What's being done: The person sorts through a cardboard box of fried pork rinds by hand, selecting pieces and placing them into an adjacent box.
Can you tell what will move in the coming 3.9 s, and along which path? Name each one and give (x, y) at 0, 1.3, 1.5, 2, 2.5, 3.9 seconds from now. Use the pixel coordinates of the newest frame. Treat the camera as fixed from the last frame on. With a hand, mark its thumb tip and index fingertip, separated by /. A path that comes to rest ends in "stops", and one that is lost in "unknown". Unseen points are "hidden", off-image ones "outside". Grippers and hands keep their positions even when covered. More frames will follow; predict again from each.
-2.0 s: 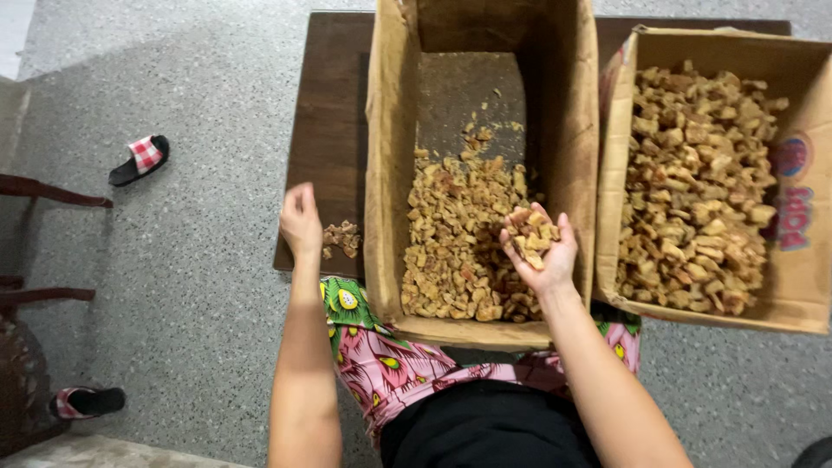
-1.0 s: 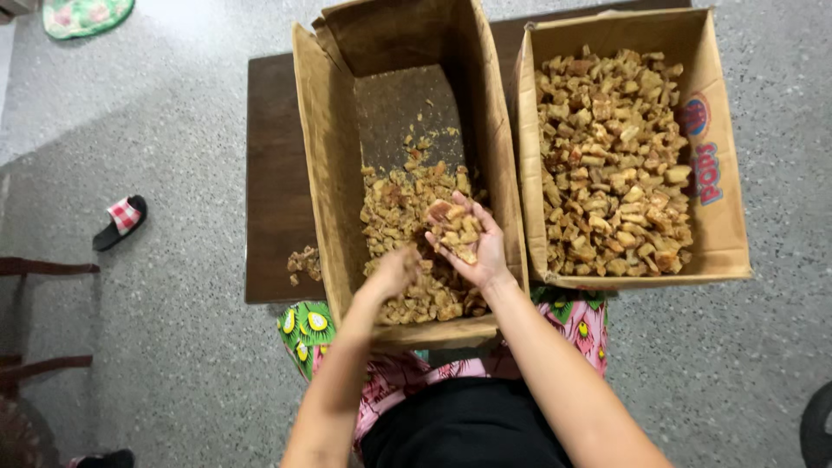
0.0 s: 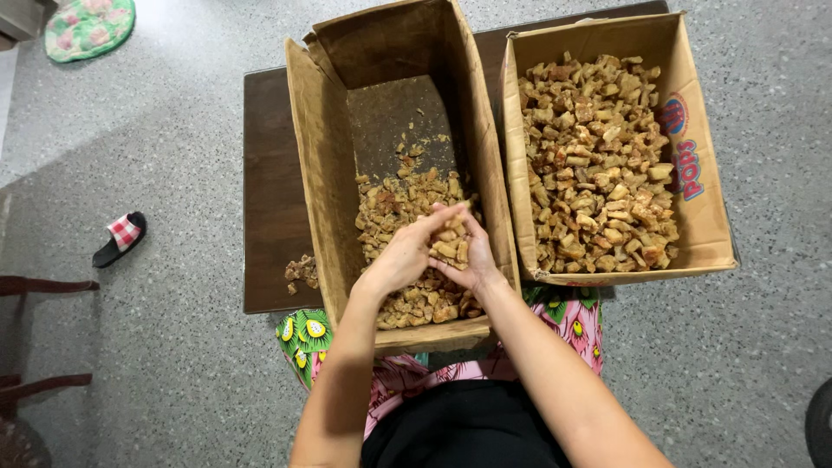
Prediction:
left hand: (429, 247)/(460, 204) (426, 226)/(433, 225) (426, 229)/(426, 226) (411, 224)/(427, 219) (398, 225)/(402, 215) (391, 256)/(390, 245)
right hand: (463, 208)/(434, 208) (464, 206)/(435, 199) (464, 207)/(437, 200) (463, 205)/(432, 198) (464, 210)/(436, 203) (608, 33)/(595, 41)

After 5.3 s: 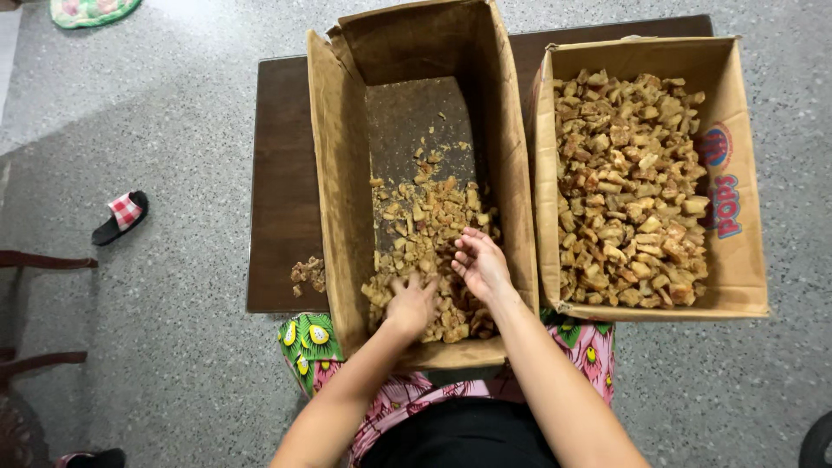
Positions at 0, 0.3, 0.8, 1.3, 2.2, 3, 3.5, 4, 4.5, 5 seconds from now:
handful of fried pork rinds: hidden (417, 276) (452, 253) (454, 248) (479, 237) (470, 239) (450, 251) (465, 249) (460, 249) (457, 254)
left hand: (435, 308)/(439, 291) (419, 257)/(430, 269) (440, 232)/(450, 219) (445, 268)/(440, 254) (488, 310)/(495, 286) (409, 256)/(409, 242) (430, 232)/(449, 234) (395, 213)/(407, 215) (396, 245)/(409, 227) (438, 244)/(443, 218)
right hand: (468, 237)/(467, 230) (472, 226)/(460, 225) (487, 215)/(445, 219) (489, 216)/(446, 218) (491, 215)/(479, 212) (490, 215)/(476, 217) (482, 218)/(446, 224) (482, 216)/(455, 223) (460, 234)/(456, 223) (473, 228)/(441, 222)

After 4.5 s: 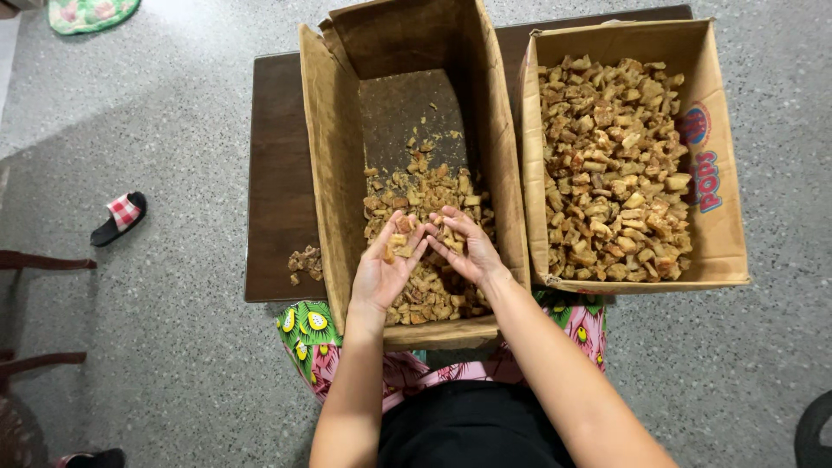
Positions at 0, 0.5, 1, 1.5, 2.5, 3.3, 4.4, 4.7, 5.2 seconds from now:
handful of fried pork rinds: (450, 234) (446, 237) (443, 237) (441, 238) (459, 228) (452, 233) (471, 227) stops
left hand: (386, 228)/(399, 212) (427, 226)/(432, 202) (387, 216)/(403, 199) (391, 212)/(403, 204) (420, 301)/(390, 260) (430, 238)/(435, 213) (434, 260)/(434, 241) (442, 273)/(447, 247) (426, 260)/(431, 251)
right hand: (450, 219)/(446, 209) (462, 213)/(430, 208) (458, 206)/(424, 208) (465, 205)/(427, 211) (472, 206)/(459, 202) (479, 203)/(443, 203) (499, 204)/(472, 198) (502, 204)/(479, 200) (495, 199)/(475, 197)

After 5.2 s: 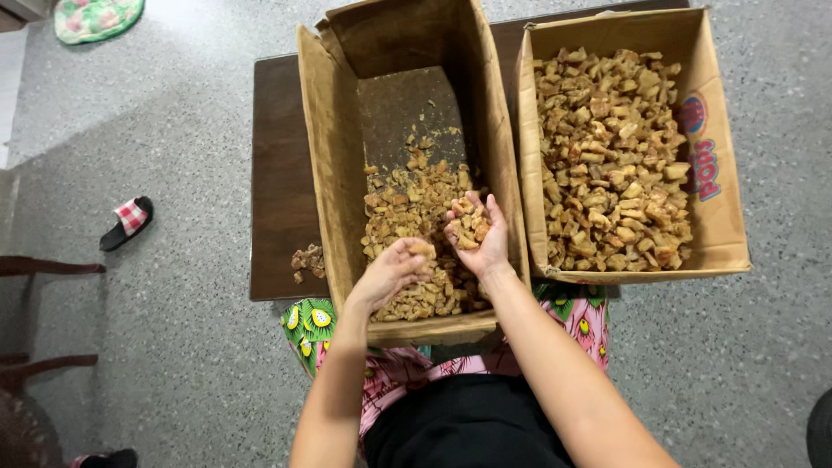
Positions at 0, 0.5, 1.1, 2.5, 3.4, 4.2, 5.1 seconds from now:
handful of fried pork rinds: (469, 222) (454, 230) (448, 240) (443, 251) stops
left hand: (424, 258)/(429, 249) (400, 237)/(408, 230) (434, 229)/(432, 220) (410, 219)/(416, 241) (407, 229)/(411, 211) (423, 234)/(419, 223) (417, 223)/(418, 225)
right hand: (491, 196)/(471, 194) (472, 201)/(449, 201) (454, 207)/(433, 207) (436, 224)/(429, 223) stops

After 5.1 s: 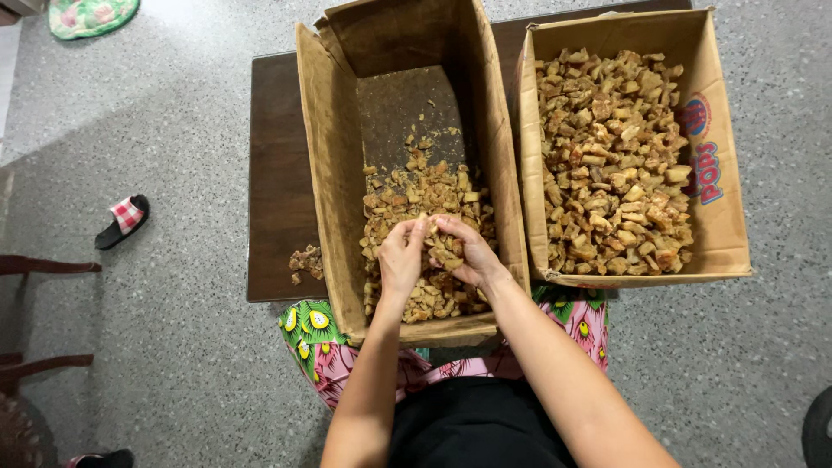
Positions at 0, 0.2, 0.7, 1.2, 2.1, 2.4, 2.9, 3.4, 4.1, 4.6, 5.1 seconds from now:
handful of fried pork rinds: (445, 248) (446, 245) (448, 235) (458, 233) hidden hidden hidden hidden hidden hidden hidden
left hand: (419, 222)/(420, 224) (412, 223)/(417, 221) (406, 228)/(401, 207) (376, 232)/(377, 229) (374, 241)/(372, 234) (392, 249)/(388, 231) (470, 232)/(472, 195) (455, 266)/(445, 231) (418, 261)/(432, 224) (408, 254)/(425, 199) (405, 223)/(409, 209)
right hand: (442, 220)/(432, 217) (451, 216)/(436, 213) (470, 202)/(438, 202) (475, 200)/(451, 205) (744, 52)/(729, 60) (537, 156)/(541, 163) (503, 202)/(482, 203) (500, 203)/(486, 206) (461, 200)/(434, 212) (461, 198)/(423, 208) (449, 204)/(418, 218)

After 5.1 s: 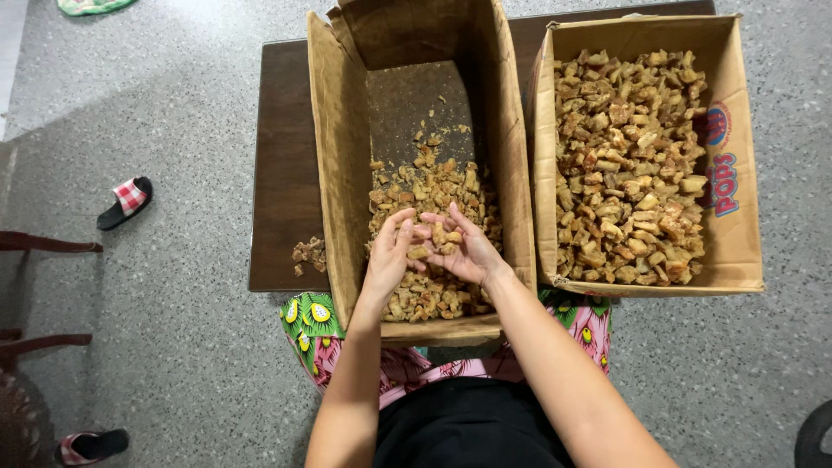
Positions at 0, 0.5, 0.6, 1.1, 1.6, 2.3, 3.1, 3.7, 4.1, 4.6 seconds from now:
handful of fried pork rinds: (445, 238) (444, 238) (443, 240) (443, 235) (441, 238) (453, 237) (466, 237) (482, 226) (478, 224) (460, 232)
small pork rind scrap: hidden hidden hidden hidden (400, 237) (376, 250) (297, 248) hidden hidden hidden
left hand: (411, 222)/(415, 208) (419, 223)/(446, 211) (413, 229)/(450, 224) (417, 238)/(417, 227) (405, 230)/(410, 228) (385, 257)/(381, 242) (302, 245)/(292, 239) (465, 273)/(456, 258) (429, 306)/(429, 267) (427, 284)/(426, 260)
right hand: (456, 204)/(424, 217) (457, 201)/(421, 217) (456, 202)/(423, 216) (459, 201)/(420, 213) (455, 203)/(413, 218) (459, 201)/(439, 217) (472, 210)/(462, 215) (500, 195)/(484, 199) (492, 195)/(479, 200) (472, 201)/(456, 204)

